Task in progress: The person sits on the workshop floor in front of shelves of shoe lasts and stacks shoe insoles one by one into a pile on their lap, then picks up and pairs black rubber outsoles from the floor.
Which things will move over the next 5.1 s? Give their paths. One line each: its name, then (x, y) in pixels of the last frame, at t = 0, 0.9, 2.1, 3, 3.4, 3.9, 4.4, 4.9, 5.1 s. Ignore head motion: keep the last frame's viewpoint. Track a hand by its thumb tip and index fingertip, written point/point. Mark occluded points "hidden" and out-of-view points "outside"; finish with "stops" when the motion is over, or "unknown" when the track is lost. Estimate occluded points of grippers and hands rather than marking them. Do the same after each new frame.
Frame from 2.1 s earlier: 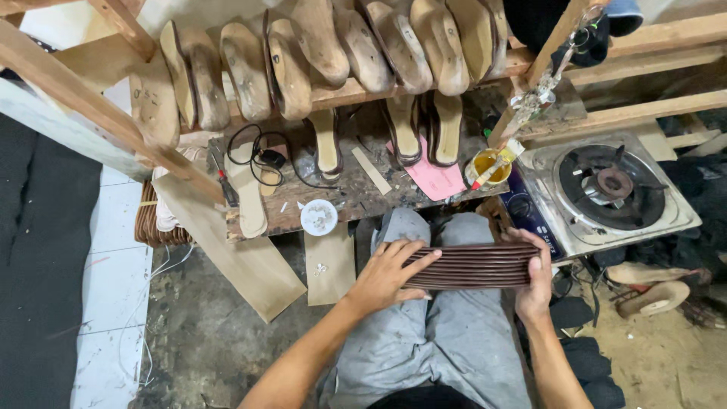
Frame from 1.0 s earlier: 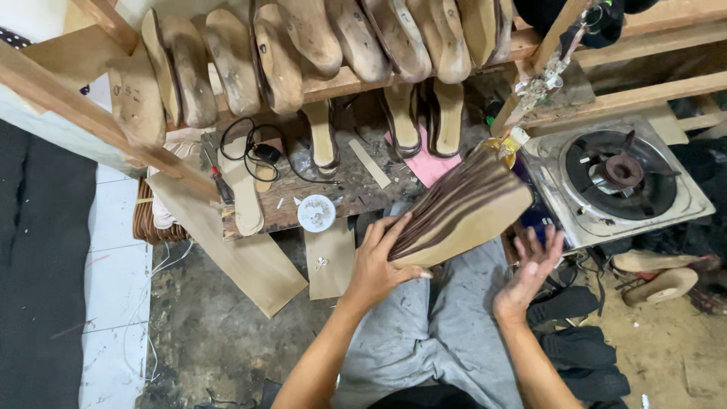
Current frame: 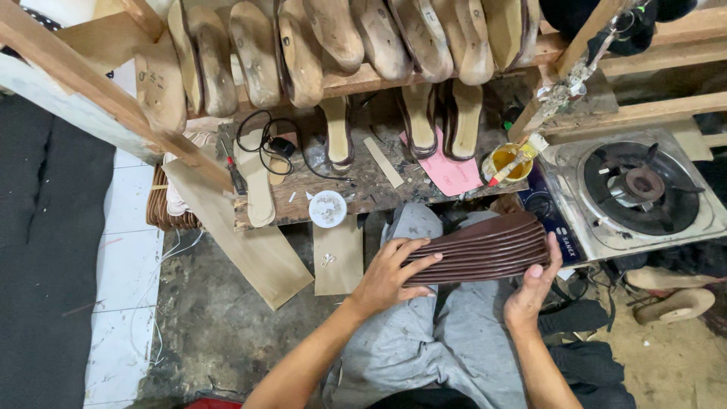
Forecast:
thick stack of tan insoles with brown edges: (479, 250) (480, 246) (478, 247) (478, 247) (479, 247) (435, 205) (389, 207) stops
left hand: (429, 298)/(439, 255) (431, 291)/(439, 250) (432, 291)/(438, 252) (432, 292)/(438, 252) (432, 292)/(438, 252) (413, 256)/(398, 226) (384, 246)/(382, 235) stops

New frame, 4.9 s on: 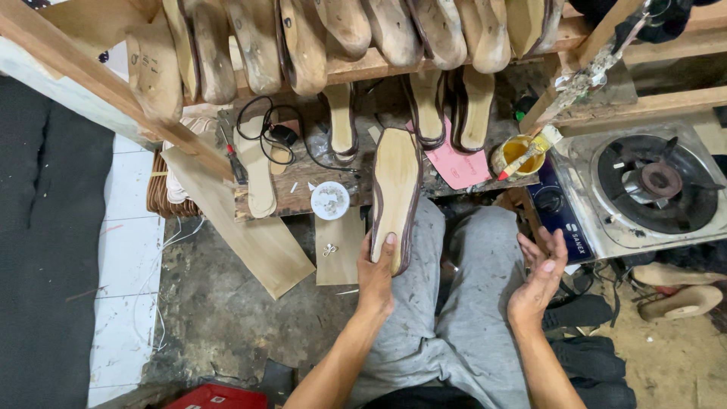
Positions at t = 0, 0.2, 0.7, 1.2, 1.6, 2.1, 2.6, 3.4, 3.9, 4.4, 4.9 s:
thick stack of tan insoles with brown edges: (395, 198) (396, 198) (397, 198) (396, 198) (396, 199) (402, 204) (484, 257) (485, 242) (492, 249) stops
uneven stack of tan insoles: (426, 108) (426, 108) (426, 108) (426, 108) (426, 108) (426, 108) (426, 108) (421, 112) (420, 112) (436, 109) (398, 110)
left hand: (391, 237)/(384, 224) (391, 237)/(384, 224) (393, 238)/(384, 225) (394, 239)/(384, 224) (393, 239)/(383, 224) (401, 250)/(386, 232) (439, 304)/(441, 273) (419, 136)/(402, 136) (423, 119)/(413, 119) (450, 122)/(407, 129) (403, 115)/(382, 116)
right hand: (550, 262)/(559, 230) (549, 261)/(558, 230) (548, 259)/(555, 230) (547, 258)/(554, 230) (546, 258)/(554, 230) (521, 261)/(544, 233) (471, 273)/(502, 238) (484, 264)/(498, 225) (492, 271)/(499, 233) (496, 275)/(504, 238) (498, 273)/(504, 238)

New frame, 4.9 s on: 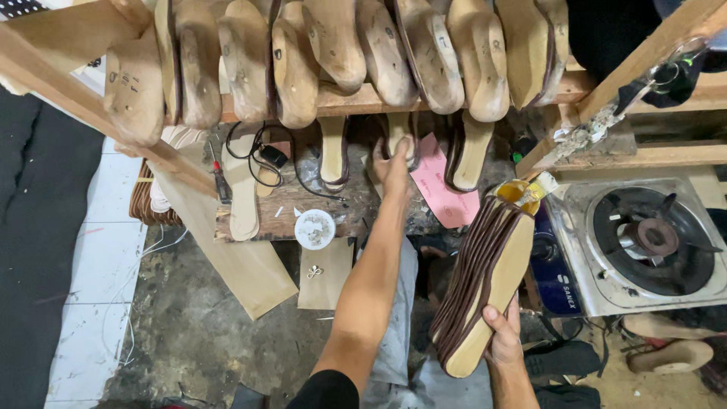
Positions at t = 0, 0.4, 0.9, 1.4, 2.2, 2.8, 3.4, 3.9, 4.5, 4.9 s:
thick stack of tan insoles with brown edges: (484, 286) (487, 279) (505, 287) (507, 300) (482, 176) (469, 166) (465, 146) stops
uneven stack of tan insoles: (399, 134) (373, 134) (375, 144) stops
small stack of tan insoles: (469, 153) (469, 153) (469, 153) (473, 141) (428, 139) (425, 154) (423, 140) stops
tan insole with brown edge: (406, 51) (406, 51) (406, 51) (406, 51) (406, 51) (406, 51) (406, 51) (393, 54) (403, 32) outside
tan insole with brown edge: (526, 51) (526, 51) (526, 51) (526, 51) (526, 51) (526, 51) (526, 51) (547, 45) (533, 12) (564, 3)
left hand: (404, 138)/(383, 136) (386, 146)/(371, 145) (452, 165)/(440, 139) (481, 185)/(470, 143) (435, 150)/(430, 132) (451, 172)/(432, 144) (422, 156)/(412, 138) (397, 98)/(381, 67) (418, 66)/(404, 37) (428, 62)/(426, 40)
right hand: (489, 310)/(497, 273) (488, 301)/(497, 263) (505, 309)/(512, 274) (512, 326)/(515, 293) (485, 169)/(493, 157) (486, 135)/(494, 124) (559, 146)/(579, 129) (557, 105)/(571, 99) (549, 72)/(565, 66) (592, 71)/(607, 61)

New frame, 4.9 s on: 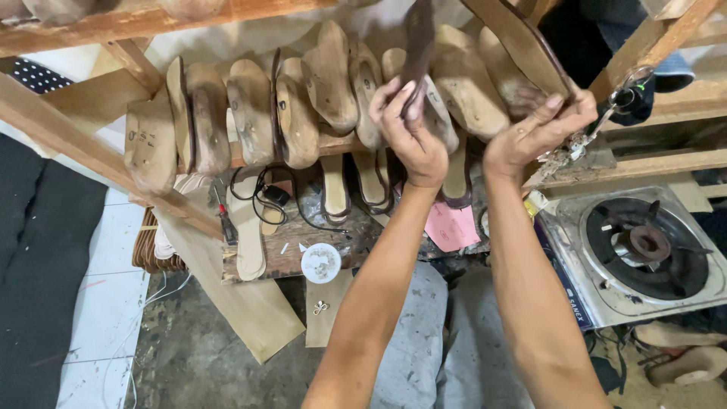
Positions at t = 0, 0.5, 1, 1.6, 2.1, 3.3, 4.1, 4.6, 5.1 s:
tan insole with brown edge: (418, 51) (393, 206) (459, 337) (488, 284) (486, 282) (473, 297) (476, 298) (424, 329) (421, 310)
tan insole with brown edge: (523, 48) (602, 183) (484, 313) (494, 285) (492, 282) (481, 296) (494, 300) (434, 324) (432, 306)
tan insole with brown edge: (276, 105) (276, 105) (276, 105) (276, 105) (245, 106) (466, 289) (467, 282) (419, 329) (417, 310)
tan insole with brown edge: (181, 114) (181, 114) (181, 114) (181, 114) (181, 114) (185, 108) (409, 312) (410, 334) (408, 314)
left hand: (411, 103)/(408, 85) (335, 195)/(314, 178) (441, 248)/(447, 235) (299, 175)/(268, 154) (226, 151)/(220, 133) (200, 142)/(184, 134) (364, 263)/(363, 236) (422, 295)/(395, 237) (375, 259)/(372, 228)
right hand: (557, 100)/(570, 90) (704, 177)/(673, 169) (484, 228)/(486, 207) (469, 319)/(498, 273) (481, 322)/(503, 285) (463, 337)/(491, 295) (462, 361)/(507, 314) (430, 390)/(445, 322) (433, 374)/(449, 310)

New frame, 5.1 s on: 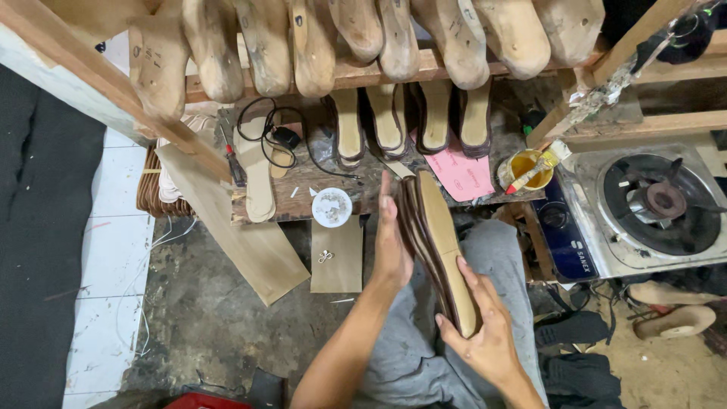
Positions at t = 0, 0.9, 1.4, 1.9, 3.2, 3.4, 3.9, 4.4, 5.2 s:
tan insole with brown edge: (446, 250) (434, 112) (432, 116) (454, 113) stops
bunch of black rubber outsoles: hidden hidden hidden hidden (571, 337) (571, 337) (571, 337) (571, 337) (484, 319)
left hand: (389, 202)/(386, 172) (412, 239)/(416, 219) (413, 239)/(418, 220) (433, 230)/(428, 215) (469, 249)/(471, 212) (468, 250)/(468, 212) (430, 249)/(421, 210) (419, 282)/(410, 240) (421, 300)/(414, 261)
right hand: (441, 316)/(462, 255) (417, 140)/(445, 103) (413, 150)/(443, 107) (464, 266)/(488, 227) (475, 285)/(505, 246) (475, 285)/(504, 247) (441, 284)/(461, 242) (493, 286)/(494, 276) (468, 311)/(487, 332)

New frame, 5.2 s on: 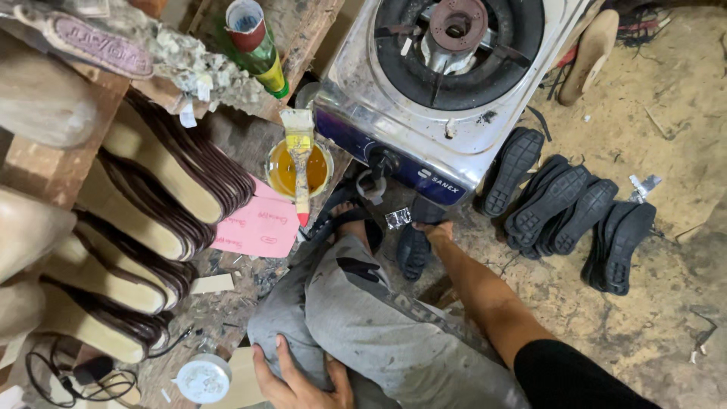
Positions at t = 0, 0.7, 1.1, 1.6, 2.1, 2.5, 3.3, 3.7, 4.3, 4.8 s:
bunch of black rubber outsoles: (418, 236) (484, 238) (663, 256) outside outside outside outside outside outside outside
left hand: (327, 350)/(277, 340) (344, 320)/(298, 299) (434, 280)/(430, 246) (370, 291)/(430, 245) (289, 293)/(322, 250) (265, 315)/(313, 266) (342, 342)/(395, 336) (362, 341)/(412, 333) (374, 355)/(414, 317) (346, 309)/(399, 299)
right hand: (411, 220)/(442, 215) (464, 235)/(473, 220) (617, 212)/(608, 202) (456, 295)/(457, 237) (418, 362)/(403, 295) (478, 351)/(445, 274) (448, 402)/(403, 404) (473, 356)/(465, 315) (467, 376)/(445, 317) (485, 347)/(486, 264)

